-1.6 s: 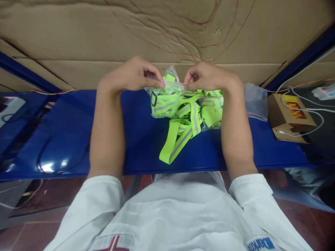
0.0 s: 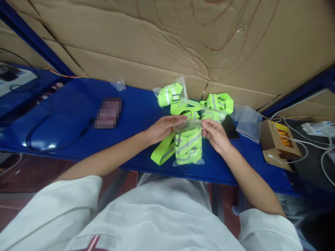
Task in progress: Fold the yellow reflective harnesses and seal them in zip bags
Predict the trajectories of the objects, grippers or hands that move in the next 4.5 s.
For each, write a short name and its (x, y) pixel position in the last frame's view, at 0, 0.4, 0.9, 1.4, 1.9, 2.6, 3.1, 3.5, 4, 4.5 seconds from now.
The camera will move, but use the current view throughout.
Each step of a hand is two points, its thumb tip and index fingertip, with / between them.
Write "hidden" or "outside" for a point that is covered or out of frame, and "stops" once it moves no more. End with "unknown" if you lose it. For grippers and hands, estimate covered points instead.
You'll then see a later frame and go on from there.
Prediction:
zip bag with folded yellow harness: (188, 143) (187, 144) (187, 146) (183, 150) (185, 150) (182, 155) (178, 157) (178, 160) (176, 161) (178, 154)
left hand: (186, 121)/(187, 120) (182, 119)/(190, 123) (183, 123)/(188, 126) (186, 129)/(187, 129) (186, 128)/(190, 130) (188, 134)/(189, 134) (188, 137)/(187, 136) (189, 140)/(187, 139) (190, 140)/(187, 141) (182, 132)/(186, 127)
right hand: (200, 122)/(201, 126) (201, 125)/(203, 127) (203, 127)/(206, 131) (196, 131)/(198, 134) (195, 134)/(203, 136) (191, 136)/(195, 137) (188, 139)/(190, 139) (188, 140)/(190, 142) (187, 142)/(189, 143) (193, 140)/(194, 139)

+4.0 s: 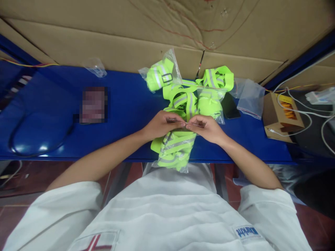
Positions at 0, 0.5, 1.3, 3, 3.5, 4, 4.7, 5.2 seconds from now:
zip bag with folded yellow harness: (176, 148) (177, 141) (136, 82) hidden (133, 87) stops
yellow reflective harness with black buckle: (181, 102) (181, 102) (176, 114) (174, 97) (175, 103) (182, 112) (182, 108) (183, 105)
left hand: (188, 125)/(186, 126) (179, 117)/(182, 111) (128, 77)/(108, 59) (153, 88)/(129, 66) (166, 92)/(161, 92) (174, 112)/(165, 92) (180, 122)/(183, 108) (179, 120)/(178, 112)
right hand: (186, 127)/(188, 128) (191, 124)/(192, 123) (183, 139)/(173, 125) (268, 54)/(267, 42) (170, 124)/(166, 111) (201, 107)/(191, 103) (191, 119)/(181, 100) (189, 117)/(175, 104)

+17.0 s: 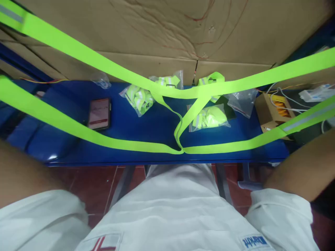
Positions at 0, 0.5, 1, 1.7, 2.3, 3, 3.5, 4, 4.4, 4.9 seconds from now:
yellow reflective harness with black buckle: (178, 118) (186, 118) (185, 113) (184, 108) (196, 86) (185, 91) (185, 91) (191, 93) (190, 96) (193, 93)

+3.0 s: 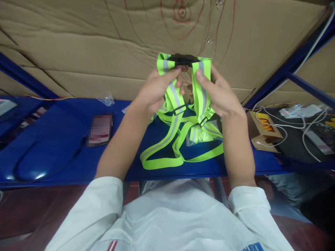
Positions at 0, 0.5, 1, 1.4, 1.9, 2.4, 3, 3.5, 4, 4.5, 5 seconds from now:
yellow reflective harness with black buckle: (183, 112) (184, 112) (188, 113) (188, 116) (190, 113) (186, 115) (200, 103) (193, 102) (205, 92) (192, 91) (196, 86)
left hand: (186, 68)/(186, 73) (189, 67)/(193, 68) (198, 91)/(197, 82) (204, 104)/(205, 92) (205, 111)/(205, 98) (198, 115)/(195, 106) (212, 119)/(210, 118) (209, 114)/(205, 115) (203, 119)/(202, 118) (209, 110)/(202, 109) (202, 118)/(206, 113)
right hand: (191, 73)/(187, 67) (191, 71)/(187, 77) unknown

